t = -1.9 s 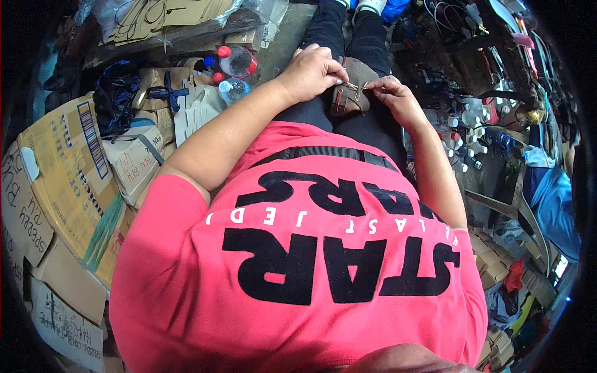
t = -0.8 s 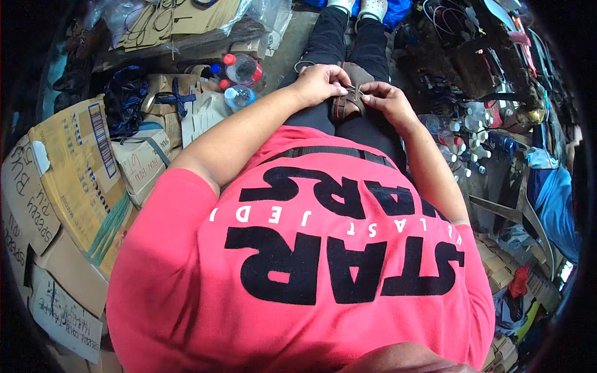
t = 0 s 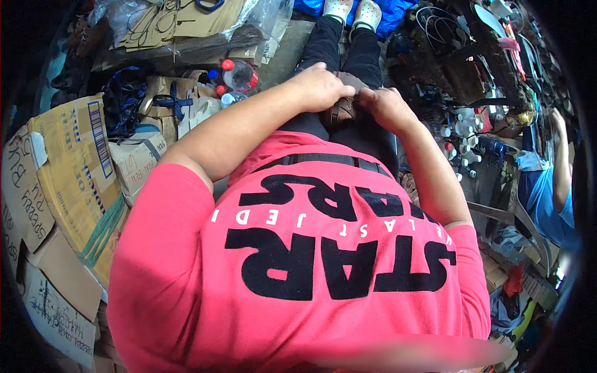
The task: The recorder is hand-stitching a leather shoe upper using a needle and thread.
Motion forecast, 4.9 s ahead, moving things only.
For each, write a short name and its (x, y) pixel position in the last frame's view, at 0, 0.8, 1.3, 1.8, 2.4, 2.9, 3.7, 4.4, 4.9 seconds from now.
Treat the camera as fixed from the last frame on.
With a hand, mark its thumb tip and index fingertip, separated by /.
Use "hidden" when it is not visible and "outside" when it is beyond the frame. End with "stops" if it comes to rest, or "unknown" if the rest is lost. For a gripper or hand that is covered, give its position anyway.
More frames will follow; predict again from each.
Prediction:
brown leather shoe upper: (343, 103) (349, 100) (344, 118) (343, 111) stops
tan stitching thread with needles: (353, 100) (351, 96) (354, 120) (352, 114) (351, 113) (351, 112) (347, 109) stops
left hand: (335, 94)/(340, 94) (234, 50)/(235, 53) (343, 113)/(362, 94) (339, 108)/(350, 89) (340, 108)/(352, 88) (341, 109)/(352, 90) (330, 106)/(336, 103) stops
right hand: (367, 103)/(362, 100) (456, 112)/(452, 113) (364, 116)/(368, 105) (367, 122)/(368, 114) (363, 116)/(364, 109) (361, 114)/(358, 108) (369, 115)/(356, 106) (366, 113)/(356, 106) (362, 113)/(354, 105)

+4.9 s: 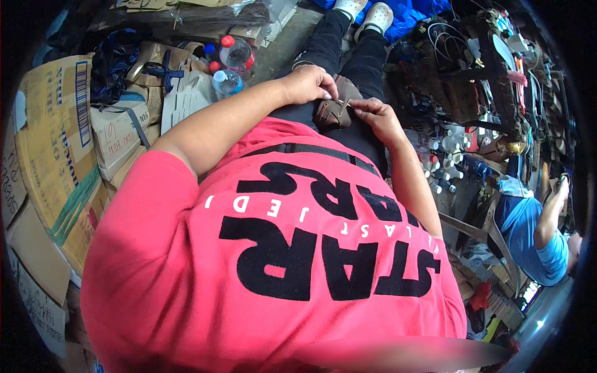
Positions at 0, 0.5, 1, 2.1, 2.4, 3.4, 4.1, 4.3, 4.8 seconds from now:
left hand: (327, 100)/(335, 96) (330, 102)/(331, 95) (328, 96)/(323, 91) (318, 31)/(319, 39) (247, 43)/(247, 50) (338, 94)/(347, 78) stops
right hand: (356, 112)/(350, 103) (347, 109)/(346, 101) (361, 108)/(364, 109) (411, 82)/(403, 85) (442, 130)/(435, 133) (360, 106)/(360, 100) stops

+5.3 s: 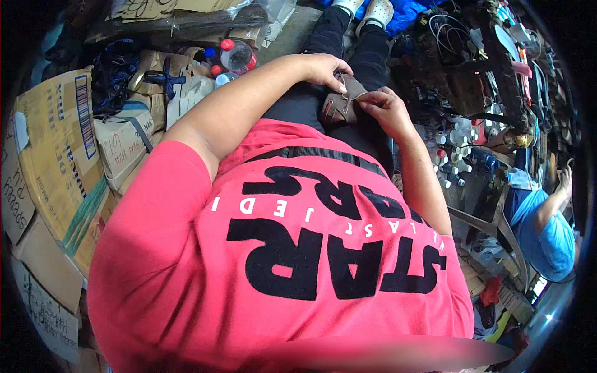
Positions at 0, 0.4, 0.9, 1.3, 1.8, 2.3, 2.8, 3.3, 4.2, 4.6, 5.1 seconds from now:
left hand: (342, 94)/(351, 76) (341, 90)/(346, 71) (334, 89)/(338, 87) (334, 88)/(337, 89) (331, 84)/(336, 86) (327, 90)/(339, 89) (330, 96)/(336, 92) (337, 95)/(338, 86) (335, 91)/(334, 86) (326, 88)/(333, 88) (312, 13)/(313, 19)
right hand: (363, 105)/(361, 99) (354, 102)/(353, 96) (364, 105)/(357, 97) (363, 104)/(357, 98) (363, 103)/(357, 97) (363, 105)/(357, 99) (360, 108)/(356, 97) (354, 105)/(353, 97) (362, 105)/(363, 103) (377, 111)/(377, 110) (431, 76)/(425, 77)

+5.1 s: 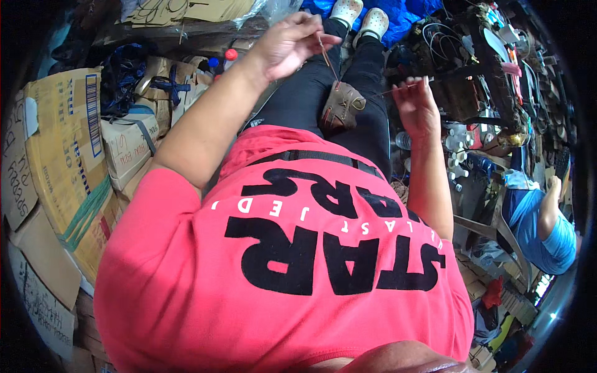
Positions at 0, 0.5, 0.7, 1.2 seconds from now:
tan stitching thread with needles: (349, 98) (348, 102) (346, 104) (350, 111)
left hand: (312, 25)/(313, 30) (283, 82)/(268, 77) (267, 83)/(251, 80) (257, 108)/(246, 109)
right hand: (424, 82)/(418, 83) (396, 128)/(405, 138) (398, 133)/(408, 141) (396, 147)/(403, 156)

